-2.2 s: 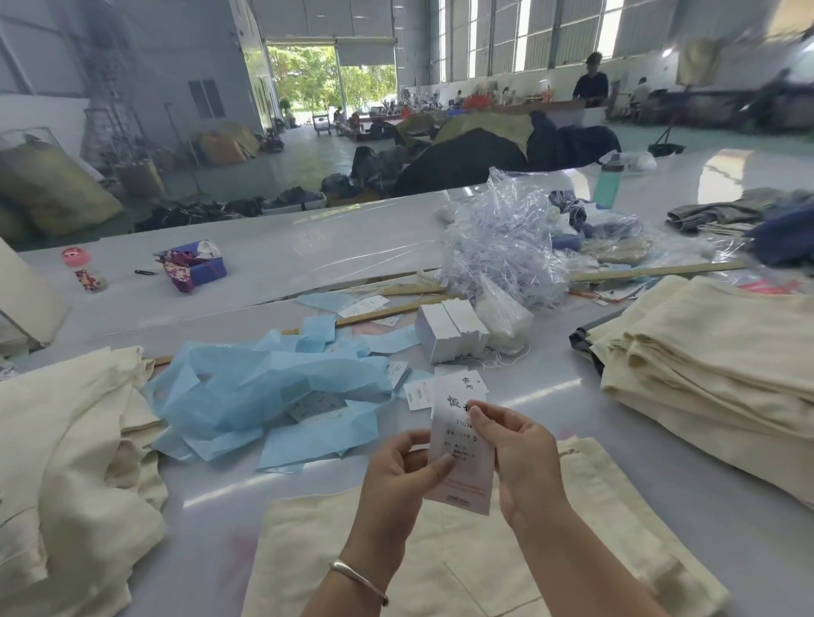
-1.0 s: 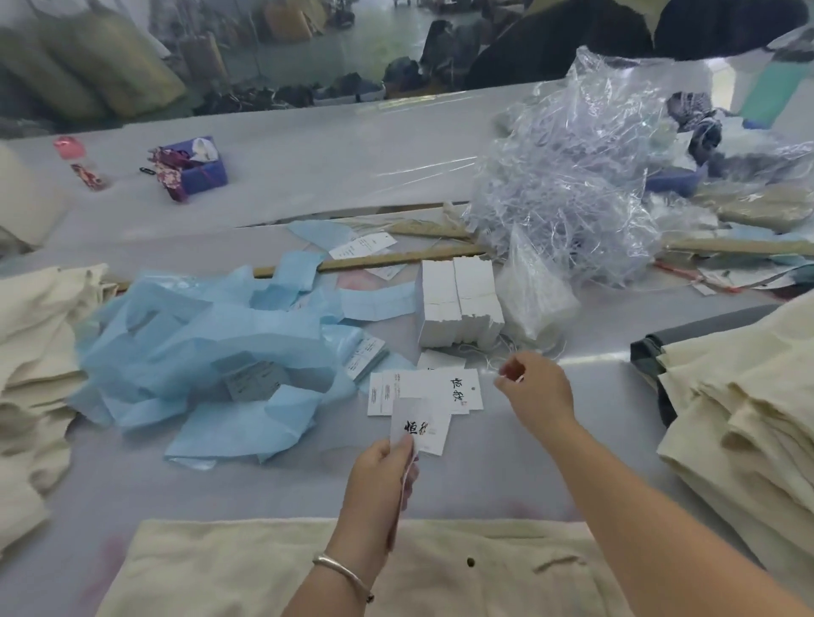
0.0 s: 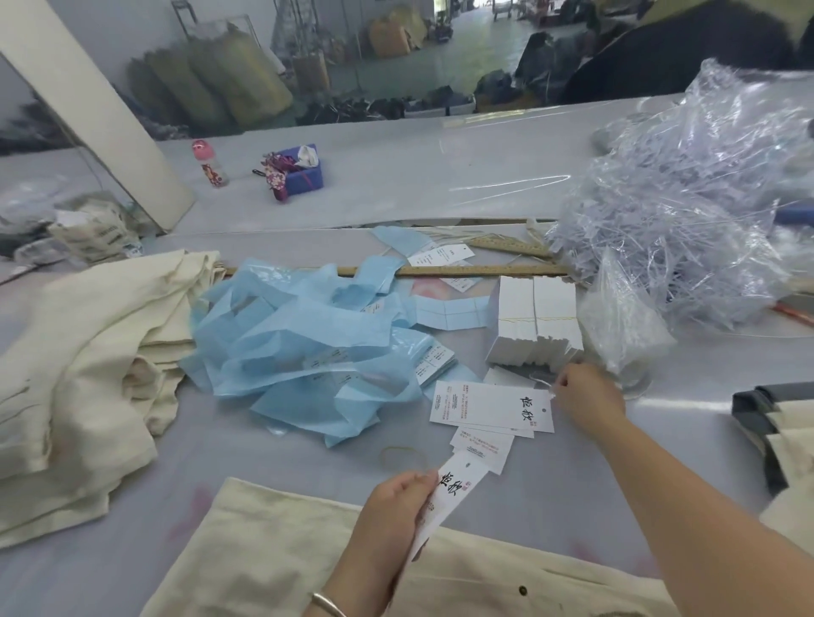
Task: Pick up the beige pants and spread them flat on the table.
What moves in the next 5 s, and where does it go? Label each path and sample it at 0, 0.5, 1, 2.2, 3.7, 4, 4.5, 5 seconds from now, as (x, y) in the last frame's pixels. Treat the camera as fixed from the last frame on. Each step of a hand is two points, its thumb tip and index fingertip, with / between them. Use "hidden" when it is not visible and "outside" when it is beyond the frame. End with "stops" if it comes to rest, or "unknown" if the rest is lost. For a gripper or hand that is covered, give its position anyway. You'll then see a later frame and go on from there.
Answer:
white printed hang tag: (443, 499) (465, 537) outside outside outside outside outside (716, 570)
thin white tag string: (549, 385) (578, 489) outside outside outside outside (607, 600) (617, 596)
left hand: (433, 475)/(435, 501) (466, 503)/(458, 506) (428, 606)/outside outside outside outside (609, 608)/(612, 580) (606, 586)/(608, 602)
right hand: (570, 387)/(562, 397) (575, 504)/(567, 474) outside outside outside outside outside (670, 586)/(681, 596)

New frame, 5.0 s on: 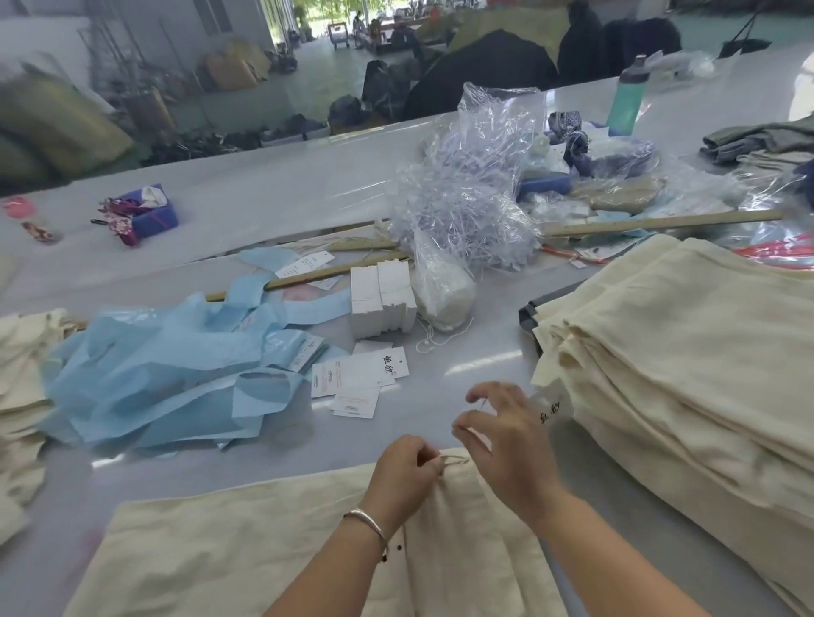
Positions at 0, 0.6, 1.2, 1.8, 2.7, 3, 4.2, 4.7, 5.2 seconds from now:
white printed hang tag: (547, 407) (547, 407) (547, 407) (480, 415) (539, 476) (538, 479) (492, 472) (501, 473) (487, 472)
thin white tag string: (446, 458) (438, 463) (439, 460) (436, 428) (455, 450) (474, 447) stops
left hand: (441, 456)/(440, 463) (434, 460)/(440, 460) (435, 455)/(430, 461) (432, 411)/(432, 414) (453, 442)/(453, 446) (469, 445)/(471, 449) (472, 433)/(476, 440) (478, 439)/(478, 444) (476, 442)/(473, 443)
right hand: (461, 429)/(463, 430) (449, 475)/(445, 470) (443, 464)/(437, 461) (502, 401)/(478, 399) (472, 464)/(470, 466) (480, 457)/(487, 464) (483, 444)/(481, 451) (478, 441)/(477, 458) (485, 444)/(487, 455)

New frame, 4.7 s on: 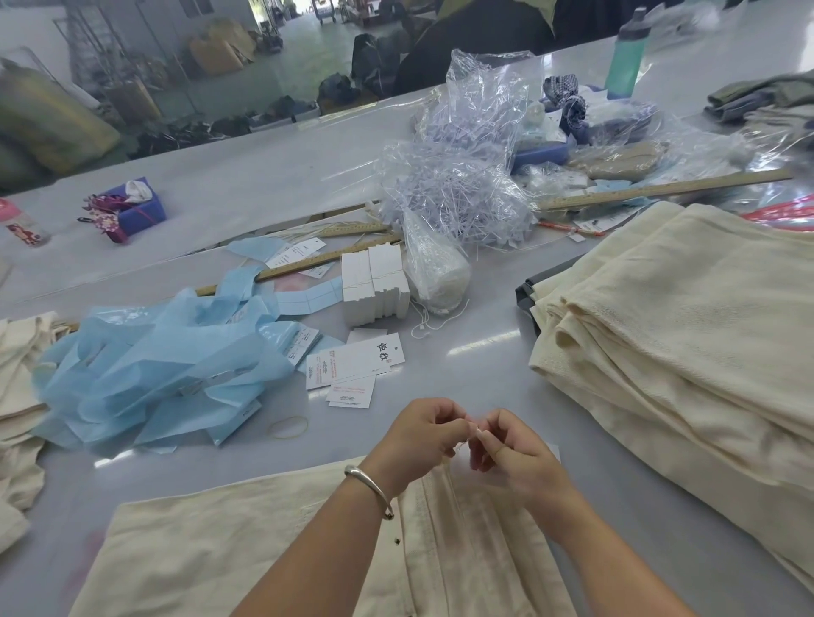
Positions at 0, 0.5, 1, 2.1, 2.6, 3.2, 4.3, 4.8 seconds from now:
white printed hang tag: (496, 463) (482, 462) (476, 468) (444, 556) (444, 556) (444, 556) hidden hidden
beige pants: (305, 534) (305, 534) (305, 534) outside hidden outside hidden hidden
beige pants: outside outside outside outside outside outside outside (11, 442)
left hand: (473, 426)/(474, 431) (472, 429)/(469, 430) (469, 438)/(457, 437) outside (261, 367)/(229, 319) outside/(785, 103) outside/(23, 519) outside
right hand: (473, 428)/(474, 446) (482, 430)/(484, 442) (483, 441)/(480, 444) (256, 561)/(314, 536) outside outside (98, 488)/(124, 501) outside

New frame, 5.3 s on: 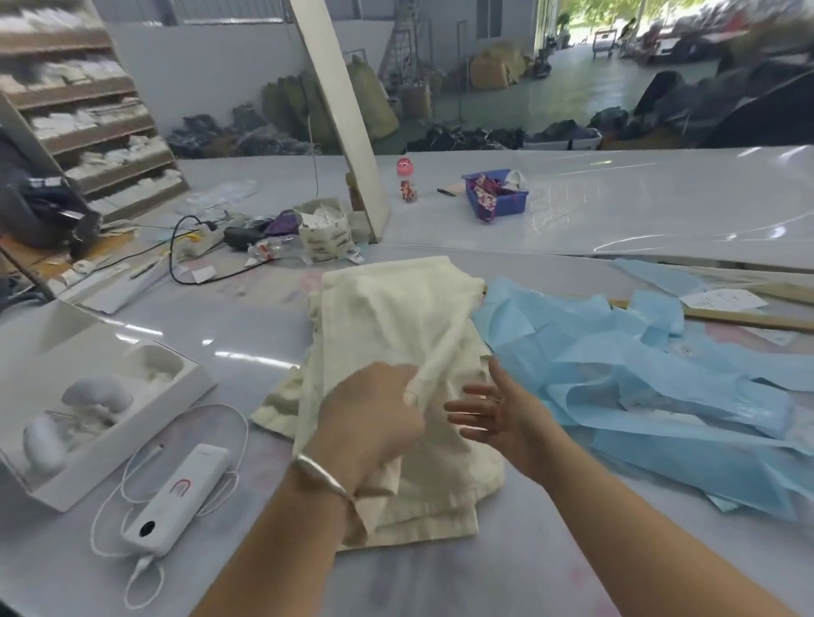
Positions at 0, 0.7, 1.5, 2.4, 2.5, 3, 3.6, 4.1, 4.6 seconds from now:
beige pants: (388, 356) (440, 413) (493, 475) hidden hidden hidden hidden hidden outside
left hand: (419, 398)/(422, 385) (373, 387)/(396, 407) (375, 453)/(391, 413) unknown
right hand: (483, 359)/(458, 392) (570, 363)/(493, 383) (663, 498)/(604, 474) unknown

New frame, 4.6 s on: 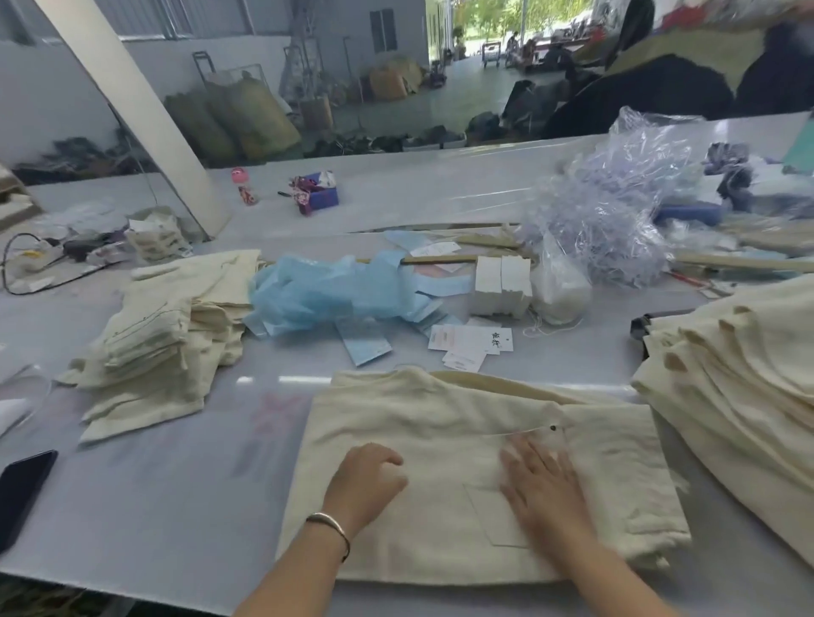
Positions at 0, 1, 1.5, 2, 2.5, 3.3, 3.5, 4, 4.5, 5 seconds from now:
beige pants: (477, 481) (460, 485) (464, 485) (463, 485) (465, 483) (465, 472) (463, 470) (367, 341) stops
light blue sticker backing strip: (350, 305) (350, 305) (350, 305) (350, 305) (350, 305) (350, 305) (350, 305) (350, 305) (335, 333) (333, 321)
left hand: (401, 478)/(401, 464) (550, 481)/(560, 487) (534, 488)/(527, 482) (541, 484)/(566, 472) (522, 508)/(560, 498) (524, 493)/(542, 493) (448, 463)/(462, 470) (288, 385)/(299, 381) (291, 355)/(295, 345) (290, 312)/(302, 317)
right hand: (504, 477)/(503, 439) (575, 511)/(575, 497) (659, 516)/(659, 507) (611, 469)/(637, 496) (631, 511)/(624, 526) (623, 456)/(621, 470) (513, 412)/(511, 420) (323, 365)/(321, 352) (352, 297)/(346, 287) (319, 331)/(315, 321)

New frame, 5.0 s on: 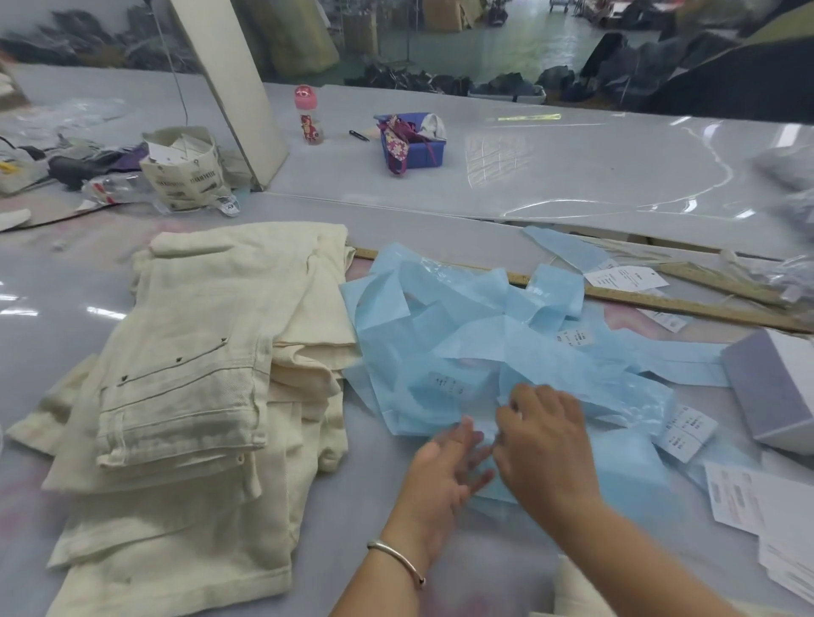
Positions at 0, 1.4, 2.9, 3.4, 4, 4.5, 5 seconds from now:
light blue sticker backing strip: (560, 452) (510, 515) (537, 517) (507, 500) (518, 464) stops
small white sticker label: hidden (462, 463) (524, 459) (561, 459) (727, 598) outside outside
left hand: (478, 420)/(488, 423) (425, 414)/(455, 414) (491, 422)/(492, 444) (433, 410)/(433, 423) (728, 588)/(686, 545) (812, 603)/outside (806, 578)/outside
right hand: (512, 451)/(513, 435) (456, 444)/(455, 429) (510, 449)/(509, 427) (551, 461)/(562, 465) (730, 580)/(743, 578) outside outside

